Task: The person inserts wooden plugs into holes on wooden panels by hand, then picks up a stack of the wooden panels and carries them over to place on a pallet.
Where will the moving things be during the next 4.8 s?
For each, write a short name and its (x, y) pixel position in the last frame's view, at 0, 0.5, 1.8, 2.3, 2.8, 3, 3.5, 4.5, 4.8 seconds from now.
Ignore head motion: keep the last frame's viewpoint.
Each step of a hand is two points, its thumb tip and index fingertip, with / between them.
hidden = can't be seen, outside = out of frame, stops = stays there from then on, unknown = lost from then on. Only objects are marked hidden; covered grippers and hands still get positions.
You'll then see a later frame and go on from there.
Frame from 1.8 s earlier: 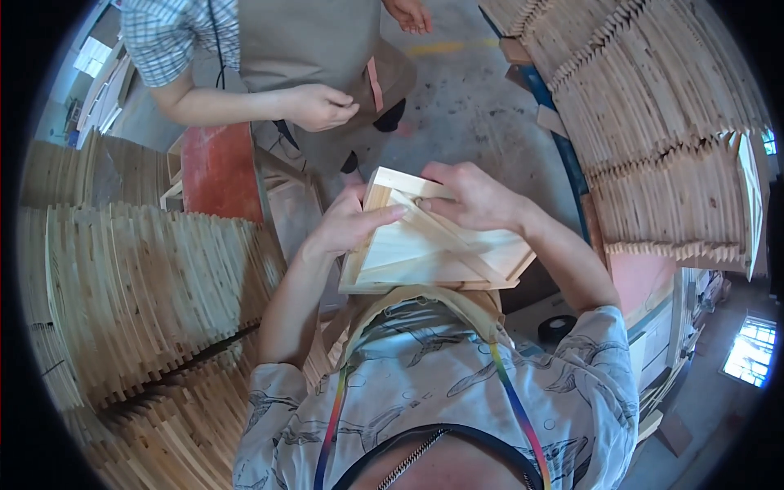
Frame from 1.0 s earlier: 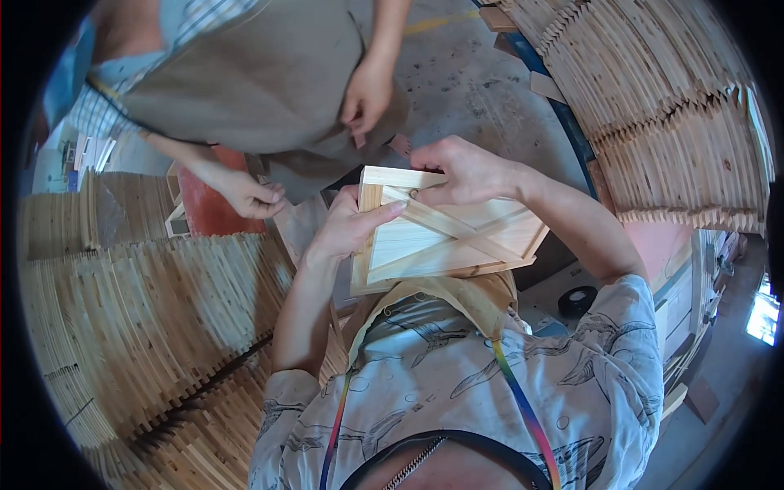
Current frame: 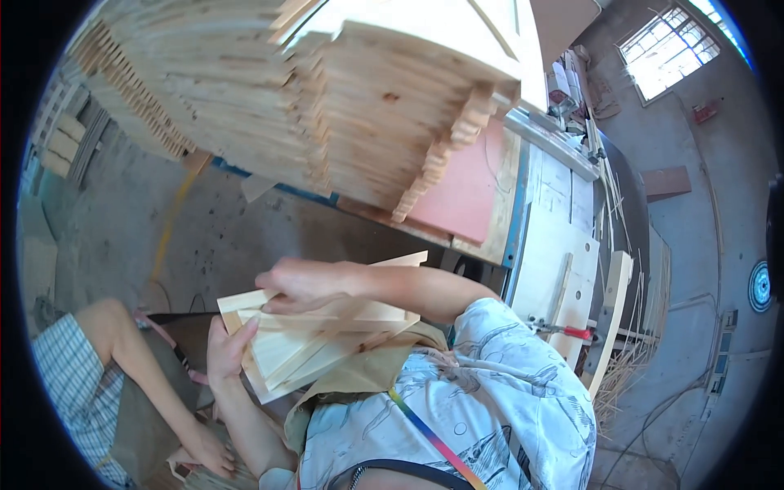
wooden panel with X brace: (321, 333) (326, 309) (257, 244) (204, 214) (149, 221) (137, 242) (93, 288) (67, 281) (70, 278)
left hand: (253, 320)/(253, 305) (272, 308)/(271, 294) (227, 198)/(208, 187) (192, 182)/(176, 170) (131, 190)/(119, 185) (117, 215)/(106, 217) (77, 281)/(70, 288) (66, 291)/(66, 285) (69, 290)/(69, 283)
right hand: (273, 310)/(277, 300) (283, 293)/(287, 281) (251, 206)/(243, 192) (217, 192)/(208, 178) (150, 187)/(145, 180) (138, 211)/(132, 206) (88, 271)/(84, 274) (64, 273)/(64, 272) (66, 273)/(66, 271)

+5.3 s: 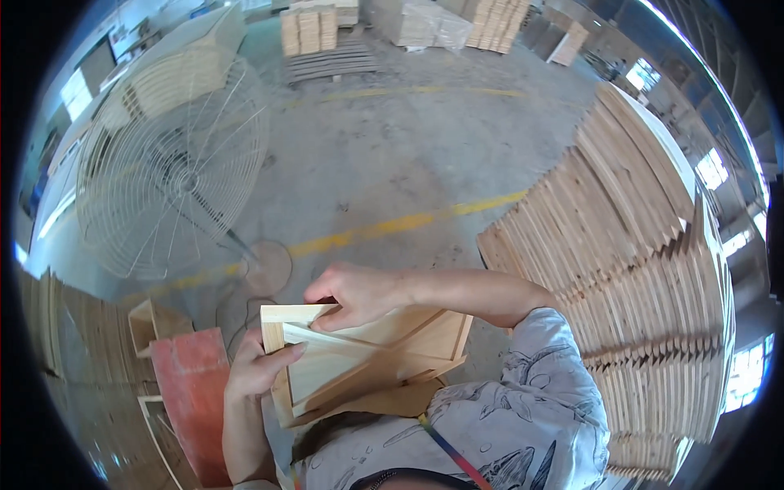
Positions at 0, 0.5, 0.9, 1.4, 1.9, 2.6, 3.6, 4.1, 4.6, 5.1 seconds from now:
wooden panel with X brace: (361, 355) (361, 350) (370, 345) (373, 339) (365, 323) (362, 318) (399, 338) (512, 435) (564, 481) outside
small round wooden plug: hidden hidden hidden (332, 311) (348, 273) (367, 257) hidden hidden hidden hidden
left hand: (302, 348)/(304, 329) (311, 337)/(310, 311) (323, 321)/(324, 300) (320, 336)/(324, 313) (337, 305)/(337, 277) (335, 283)/(346, 261) (417, 335)/(440, 317) (548, 447)/(584, 444) (590, 486)/(630, 467) outside/(626, 489)
right hand: (322, 324)/(329, 312) (339, 320)/(345, 306) (355, 302)/(350, 279) (352, 318)/(347, 310) (356, 278)/(353, 279) (371, 253)/(368, 261) (430, 389)/(423, 395) (492, 481)/(478, 468) outside unknown

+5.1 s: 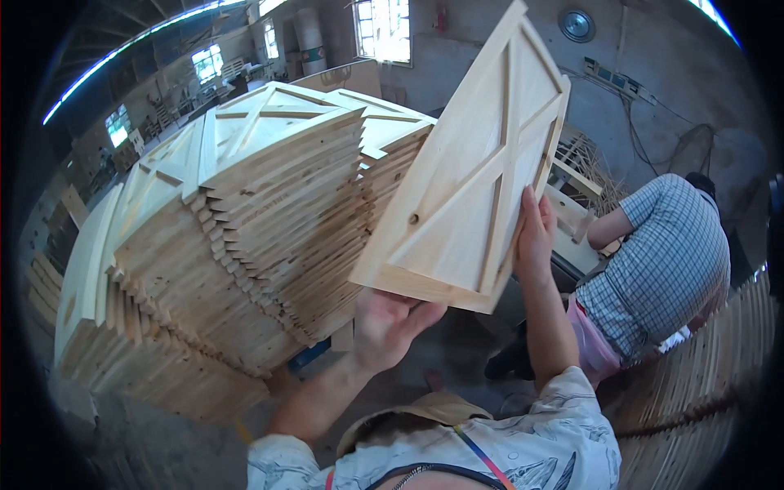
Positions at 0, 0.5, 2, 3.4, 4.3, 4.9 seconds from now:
wooden panel with X brace: (472, 178) (520, 138) (338, 142) (386, 126) (398, 139) (410, 111)
shorter stack of wooden panels: (390, 171) (390, 171) (390, 171) (408, 196) (413, 183) (424, 180)
left hand: (424, 297)/(410, 257) (513, 120)/(502, 92) (383, 150)/(410, 155) (399, 307)/(397, 304) (406, 288)/(413, 286) (419, 261)/(423, 261)
right hand: (527, 191)/(516, 186) (541, 144)/(550, 121) (354, 91)/(358, 96) (433, 244)/(424, 253) (466, 246)/(456, 254) (482, 232)/(469, 240)

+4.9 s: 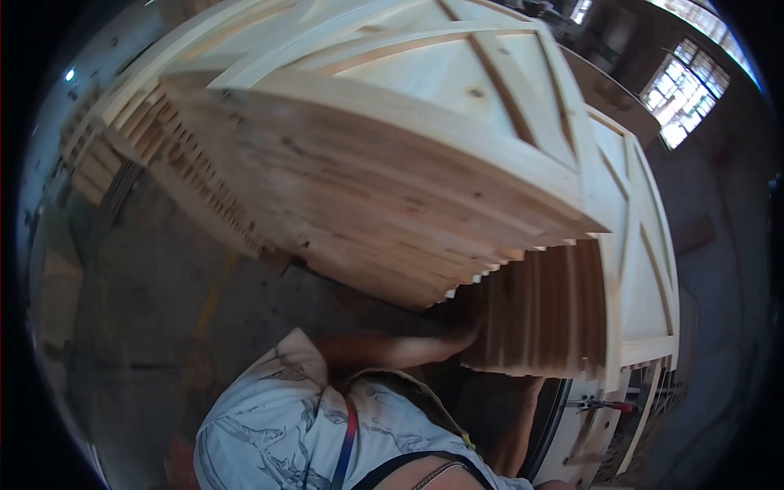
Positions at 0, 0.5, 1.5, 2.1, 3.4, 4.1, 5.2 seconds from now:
wooden panel with X brace: (637, 233) (650, 268) stops
shorter stack of wooden panels: (564, 300) (548, 306) stops
tall stack of wooden panels: (380, 184) (380, 184) (450, 201) (455, 255) (450, 261) (414, 279) (303, 313)
left hand: (471, 335)/(477, 336) (334, 295)/(345, 298) (330, 269)/(362, 270) (332, 317)/(351, 310) (327, 327)/(355, 325) (353, 344)/(341, 320) (288, 354)/(324, 338)
right hand: (547, 361)/(534, 349) (459, 370)/(443, 372) (476, 263)/(461, 258) (460, 326)/(458, 316) (455, 378)/(435, 361) (430, 343)/(413, 325) (452, 278)/(442, 284)

